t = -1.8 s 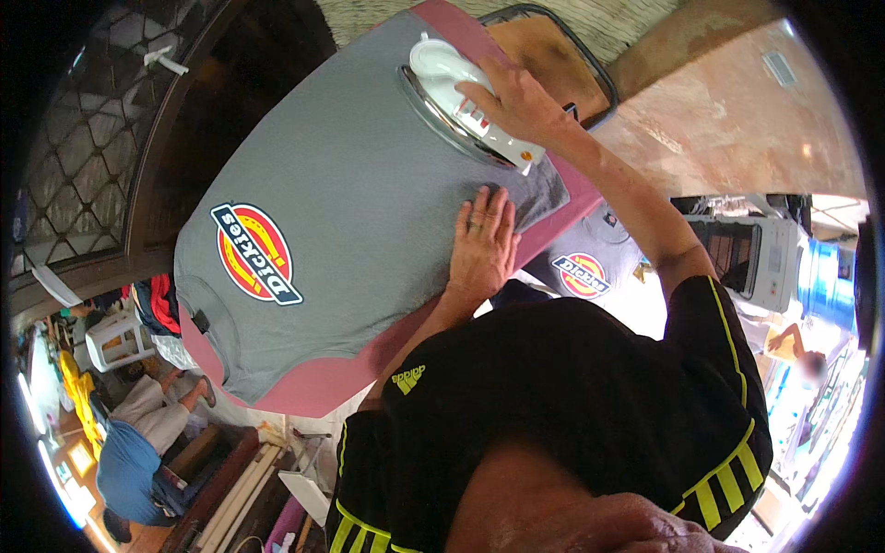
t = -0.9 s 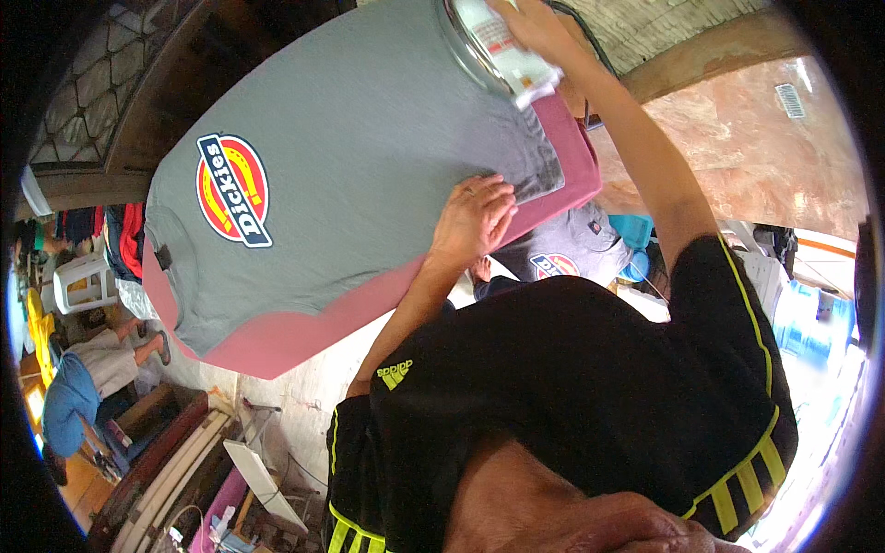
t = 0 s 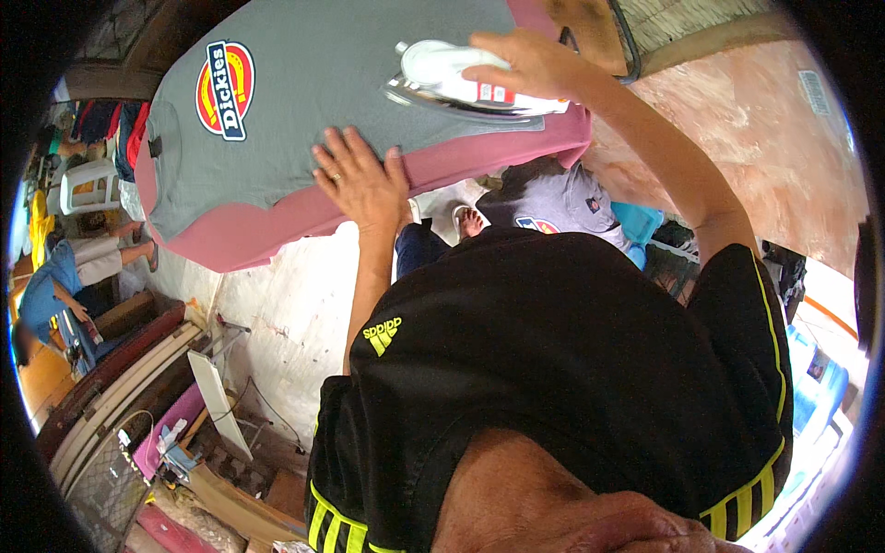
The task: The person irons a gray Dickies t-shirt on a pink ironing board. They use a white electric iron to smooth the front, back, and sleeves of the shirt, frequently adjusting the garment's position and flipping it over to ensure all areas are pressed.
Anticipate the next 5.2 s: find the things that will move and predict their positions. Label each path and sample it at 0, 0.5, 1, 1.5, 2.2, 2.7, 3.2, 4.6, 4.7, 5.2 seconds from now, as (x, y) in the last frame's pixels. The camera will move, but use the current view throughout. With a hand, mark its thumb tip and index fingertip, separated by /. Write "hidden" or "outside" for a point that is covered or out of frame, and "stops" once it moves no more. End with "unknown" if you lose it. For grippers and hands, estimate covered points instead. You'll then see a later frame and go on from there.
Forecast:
white electric iron: (473, 83) (459, 104) (366, 47) (339, 61) outside outside (461, 20) (306, 194) (305, 192) (211, 212)
gray Dickies t-shirt: (325, 83) (325, 83) (325, 83) (325, 83) (325, 83) (325, 83) (325, 83) (325, 83) (325, 83) (274, 95)
left hand: (393, 152)/(345, 132) (338, 173)/(294, 165) (345, 177)/(300, 167) (295, 124)/(259, 116) (316, 113)/(273, 100) (309, 109)/(265, 95) (258, 165)/(224, 160) (249, 201)/(243, 203) (204, 204)/(184, 211) (168, 197)/(173, 210)
right hand: (470, 82)/(481, 65) (471, 99)/(474, 77) (344, 34)/(364, 18) (333, 51)/(352, 32) outside outside (450, 6)/outside (297, 191)/(329, 171) (291, 180)/(324, 166) (202, 212)/(217, 189)

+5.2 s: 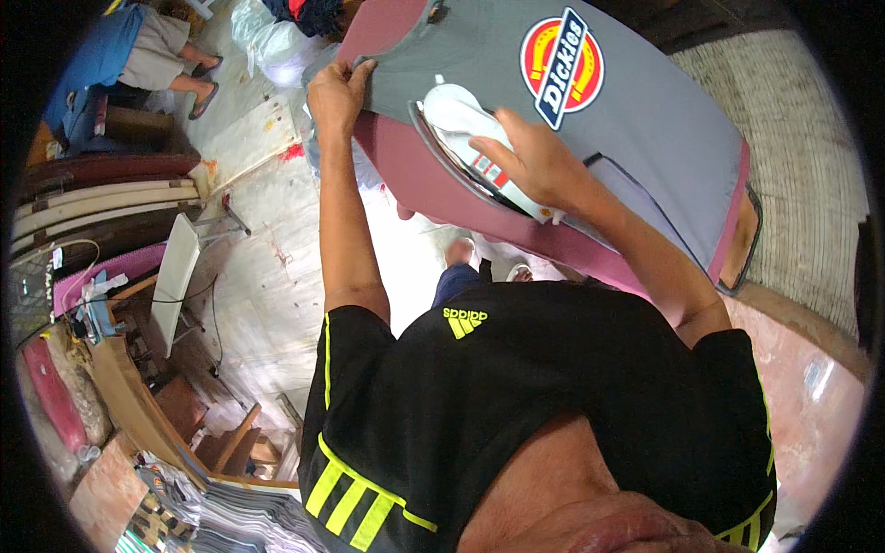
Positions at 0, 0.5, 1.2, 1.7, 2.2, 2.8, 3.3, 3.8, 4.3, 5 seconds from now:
white electric iron: (477, 152) (408, 105) (555, 207) (445, 119) (423, 117) (451, 109) (404, 102) (583, 222) (594, 206) (649, 150)
gray Dickies t-shirt: (588, 118) (582, 108) (604, 130) (591, 107) (587, 110) (591, 111) (594, 130) stops
left hand: (370, 62)/(351, 76) (319, 98)/(326, 107) (365, 68)/(339, 78) (352, 70)/(344, 72) (368, 68)/(355, 67) (377, 66)/(359, 73) (313, 80)/(327, 73) (489, 113)/(455, 69) (505, 139)/(487, 91) (584, 172)/(581, 127)
right hand: (475, 144)/(499, 139) (384, 85)/(415, 77) (559, 201)/(576, 194) (433, 101)/(459, 97) (419, 114)/(448, 103) (448, 99)/(475, 102) (396, 96)/(426, 85) (594, 221)/(607, 221) (610, 199)/(610, 211) (669, 125)/(666, 135)

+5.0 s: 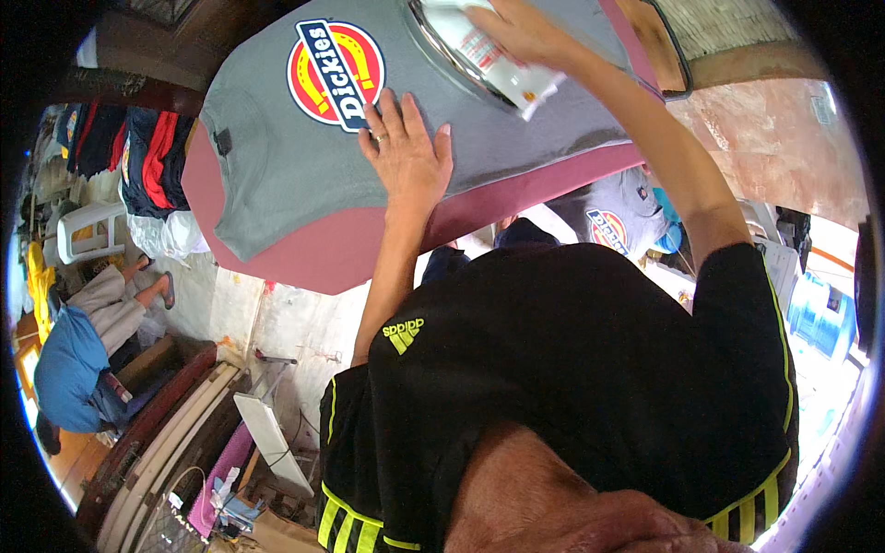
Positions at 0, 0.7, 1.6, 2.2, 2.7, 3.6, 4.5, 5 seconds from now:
white electric iron: (481, 53) (494, 0) (596, 3) (601, 30) (577, 53) (632, 107) (641, 109) (505, 148)
left hand: (447, 130)/(406, 98) (536, 142)/(500, 96) (556, 153)/(527, 106) (555, 151)/(526, 105) (553, 152)/(526, 106) (491, 167)/(433, 143) (459, 172)/(405, 158) (412, 190)/(383, 170)
right hand: (471, 16)/(484, 23) outside outside (604, 20)/(603, 13) (577, 45)/(576, 39) (651, 117)/(638, 87) (663, 113)/(650, 87) (523, 152)/(518, 123)

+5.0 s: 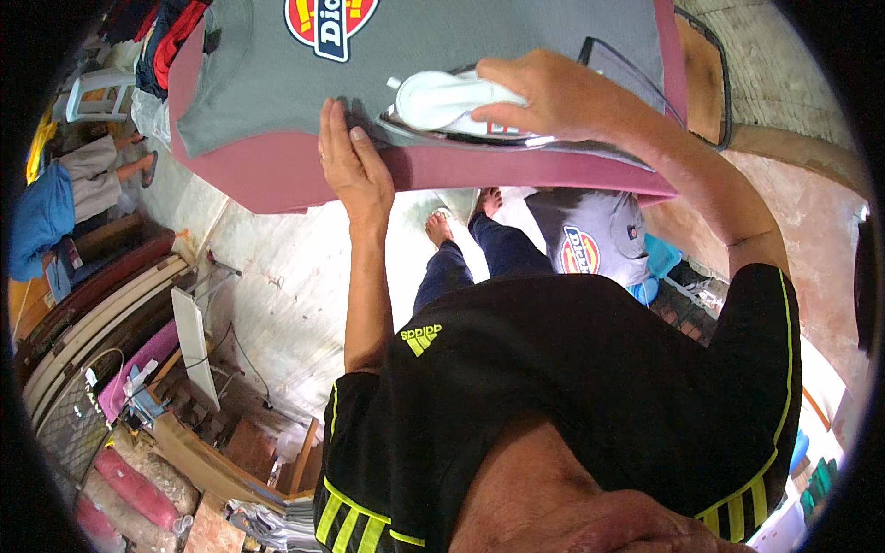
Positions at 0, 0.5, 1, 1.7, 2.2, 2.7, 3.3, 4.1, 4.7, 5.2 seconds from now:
white electric iron: (467, 111) outside (541, 41) (644, 4) (716, 85) (703, 65) (689, 91) (711, 93) (721, 103) (721, 103)
gray Dickies t-shirt: (415, 48) (415, 48) (415, 48) (415, 48) (415, 48) (415, 48) (415, 48) (415, 48) (425, 51) (444, 48)
left hand: (357, 129)/(337, 103) (418, 93)/(370, 65) (409, 93)/(367, 66) (403, 100)/(363, 70) (395, 105)/(356, 74) (396, 104)/(358, 72) (404, 103)/(364, 72) (394, 102)/(367, 76) (238, 122)/(198, 124) (326, 92)/(306, 72)
right hand: (484, 120)/(494, 90) outside (543, 31)/(553, 21) outside (734, 63)/(732, 79) (725, 52)/(716, 53) (714, 82)/(717, 80) (725, 73)/(738, 75) (645, 148)/(663, 139) (647, 147)/(663, 136)

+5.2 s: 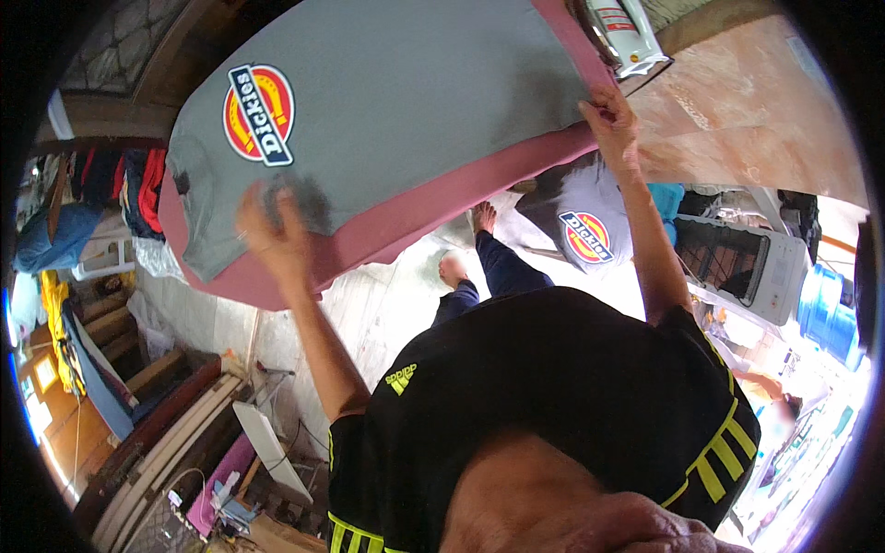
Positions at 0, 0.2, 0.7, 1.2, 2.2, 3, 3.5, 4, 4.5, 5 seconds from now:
gray Dickies t-shirt: (373, 111) (362, 107) (362, 107) (357, 128) (339, 107) (375, 142) (367, 143) (395, 153) (396, 154) (390, 146)
left hand: (287, 195)/(264, 186) (489, 116)/(497, 88) (540, 67)/(556, 60) (501, 81)/(500, 54) (224, 266)/(219, 239) (238, 322)/(237, 309) (221, 266)/(199, 259) (189, 189)/(189, 197) (193, 180)/(179, 178) (318, 120)/(293, 90)
right hand: (579, 106)/(587, 87) (573, 103)/(580, 72) (546, 70)/(534, 51) (523, 81)/(503, 57) (602, 110)/(569, 85) (650, 164)/(640, 147) (543, 115)/(532, 93) (287, 65)/(294, 55) (283, 66)/(286, 58) outside

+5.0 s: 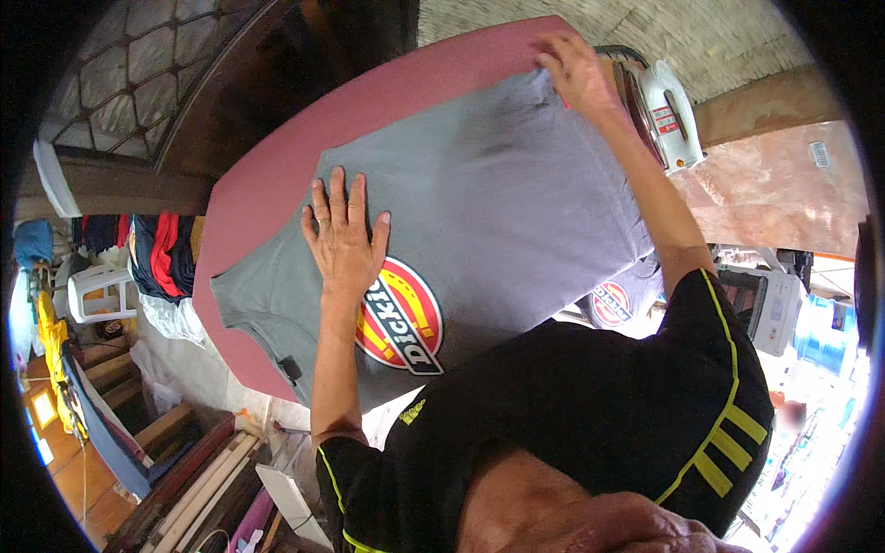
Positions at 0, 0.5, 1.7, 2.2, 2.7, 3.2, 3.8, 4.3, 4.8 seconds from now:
white electric iron: (666, 119) (666, 119) (616, 249) (642, 173) (640, 182) (676, 307) (621, 165) (614, 160) (590, 112)
gray Dickies t-shirt: (449, 238) (470, 230) (518, 217) stops
left hand: (387, 215)/(359, 177) (505, 168)/(489, 127) (572, 103)/(565, 67) (562, 86)/(569, 65) (556, 83)/(564, 64) (552, 81)/(560, 62) (552, 77)/(560, 59) (544, 72)/(547, 50) (492, 105)/(463, 70)
right hand: (535, 59)/(532, 41) (557, 55)/(563, 54) (635, 257)/(642, 237) (661, 147)/(670, 123) (658, 158)/(662, 139) (697, 298)/(693, 296) (633, 141)/(641, 124) (624, 130)/(630, 107) (571, 33)/(581, 43)

